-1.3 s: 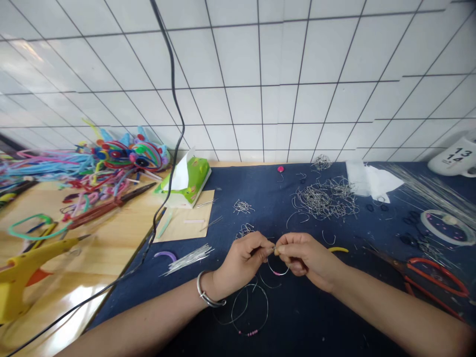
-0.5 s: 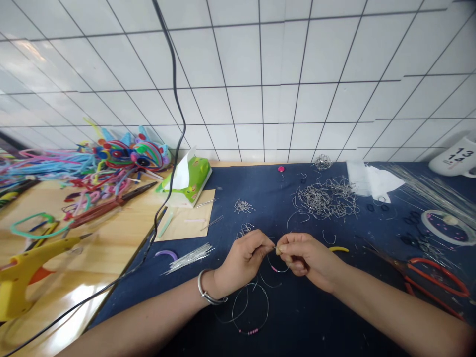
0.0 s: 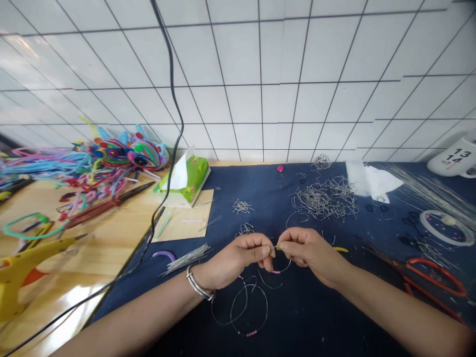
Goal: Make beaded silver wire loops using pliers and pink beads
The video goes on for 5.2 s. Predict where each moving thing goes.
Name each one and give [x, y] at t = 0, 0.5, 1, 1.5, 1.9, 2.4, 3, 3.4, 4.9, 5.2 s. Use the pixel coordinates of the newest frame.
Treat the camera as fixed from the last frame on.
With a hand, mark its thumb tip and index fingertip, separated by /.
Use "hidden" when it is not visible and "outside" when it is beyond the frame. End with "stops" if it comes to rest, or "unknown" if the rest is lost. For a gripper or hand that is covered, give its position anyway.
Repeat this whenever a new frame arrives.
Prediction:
small silver wire loop with pink beads: [278, 260] [275, 256] [274, 255] [271, 253] [271, 251] [275, 247] [273, 252] [273, 259] [275, 268] [277, 271]
yellow-handled pliers: [335, 251] [335, 251] [335, 251] [335, 251] [335, 251] [335, 251] [335, 251] [331, 273] [294, 267] [295, 267]
left hand: [271, 249]/[274, 256] [267, 243]/[269, 252] [271, 244]/[271, 251] [266, 244]/[270, 248] [265, 241]/[267, 247] [265, 236]/[270, 244] [264, 239]/[265, 248] [265, 246]/[265, 257] [266, 252]/[272, 256] [269, 255]/[274, 262]
right hand: [281, 246]/[281, 250] [280, 245]/[279, 250] [282, 244]/[282, 250] [278, 254]/[277, 246] [280, 255]/[275, 245] [286, 240]/[284, 245] [336, 292]/[329, 252] [337, 275]/[329, 260] [294, 265]/[298, 247] [297, 265]/[299, 250]

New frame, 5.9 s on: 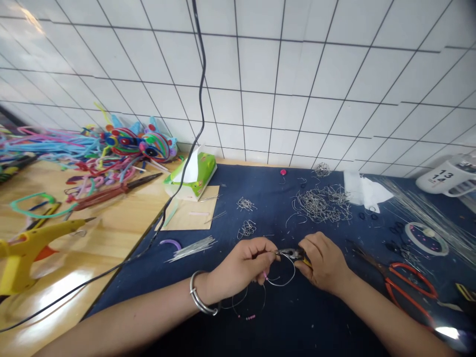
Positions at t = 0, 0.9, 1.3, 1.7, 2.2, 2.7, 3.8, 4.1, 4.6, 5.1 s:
small silver wire loop with pink beads: [280, 270] [281, 272] [277, 260] [276, 258] [288, 262] [289, 261] [279, 259] [267, 245] stops
yellow-handled pliers: [302, 258] [302, 261] [301, 250] [300, 244] [306, 242] [307, 243] [312, 247] [313, 246] [310, 254] [311, 255]
left hand: [275, 254]/[278, 261] [278, 259]/[279, 266] [271, 249]/[274, 255] [269, 247]/[275, 251] [283, 259]/[288, 260] [284, 257]/[283, 263] [275, 246]/[277, 253] [260, 241]/[267, 243] [265, 247]/[269, 248] [267, 248]/[271, 247]
right hand: [297, 263]/[299, 246] [301, 264]/[301, 254] [298, 253]/[301, 241] [293, 255]/[292, 253] [294, 252]/[292, 252] [297, 253]/[293, 253] [303, 254]/[300, 246] [309, 256]/[310, 244] [303, 262]/[308, 250] [305, 261]/[311, 254]

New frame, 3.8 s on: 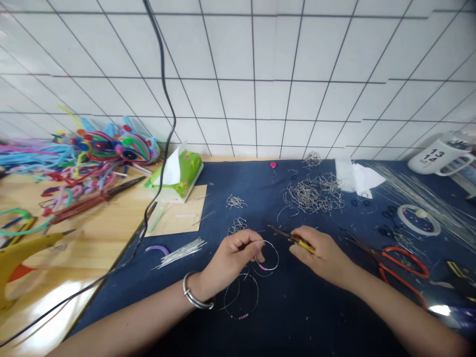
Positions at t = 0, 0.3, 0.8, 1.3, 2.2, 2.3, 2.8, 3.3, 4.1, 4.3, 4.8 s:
small silver wire loop with pink beads: [266, 256] [255, 242] [256, 243] [257, 243] [258, 246] [258, 247] [262, 244] [255, 246] [260, 255] stops
yellow-handled pliers: [299, 241] [300, 240] [298, 248] [299, 248] [299, 250] [299, 251] [300, 245] [298, 254] [311, 247] stops
left hand: [262, 243]/[265, 249] [247, 239]/[254, 240] [252, 244]/[257, 245] [254, 245]/[259, 243] [253, 246]/[261, 242] [253, 247]/[262, 243] [257, 233]/[263, 240] [254, 231]/[256, 240] [254, 251]/[257, 259] [253, 248]/[256, 255] [249, 245]/[252, 251]
right hand: [292, 248]/[290, 240] [298, 250]/[300, 237] [292, 256]/[298, 243] [294, 255]/[301, 247] [296, 254]/[299, 251] [296, 255]/[298, 251] [295, 247]/[299, 247] [300, 264]/[294, 241] [268, 247]/[267, 250] stops

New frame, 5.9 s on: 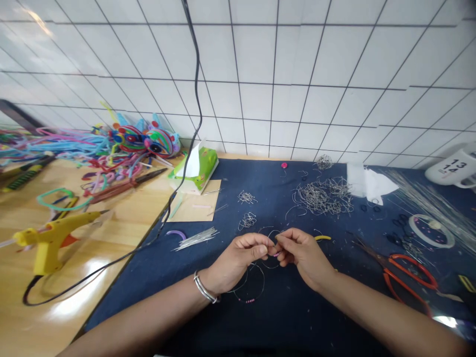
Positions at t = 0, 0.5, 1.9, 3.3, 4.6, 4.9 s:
small silver wire loop with pink beads: [274, 244] [273, 246] [271, 250] [268, 245] [272, 255] [284, 264]
left hand: [267, 248]/[272, 245] [266, 245]/[267, 248] [263, 245]/[270, 238] [261, 239]/[264, 240] [256, 237]/[260, 237] [251, 231]/[254, 234]
right hand: [281, 237]/[279, 242] [278, 242]/[277, 246] [279, 242]/[275, 245] [273, 250]/[270, 248] [284, 251]/[286, 258] [297, 255]/[300, 264]

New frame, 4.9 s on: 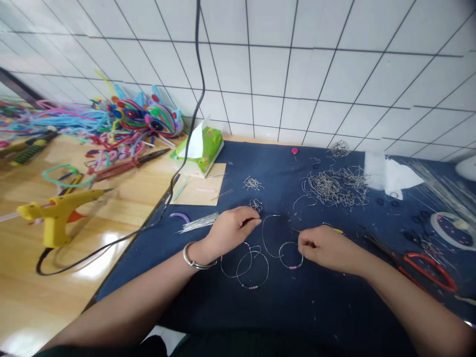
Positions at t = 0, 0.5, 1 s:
small silver wire loop with pink beads: [291, 256] [299, 281] [300, 280]
right hand: [307, 248]/[309, 257] [304, 270]/[314, 270] [331, 257]/[321, 238]

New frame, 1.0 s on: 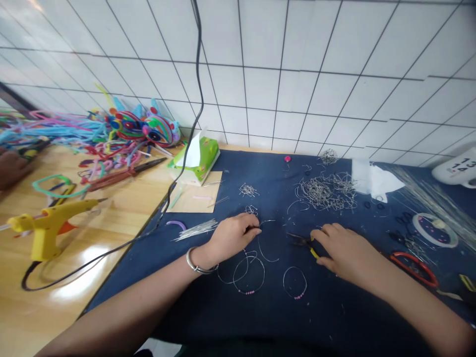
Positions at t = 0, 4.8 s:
left hand: [258, 230]/[259, 230] [272, 223]/[277, 224]
right hand: [323, 258]/[314, 240] [422, 222]/[426, 218]

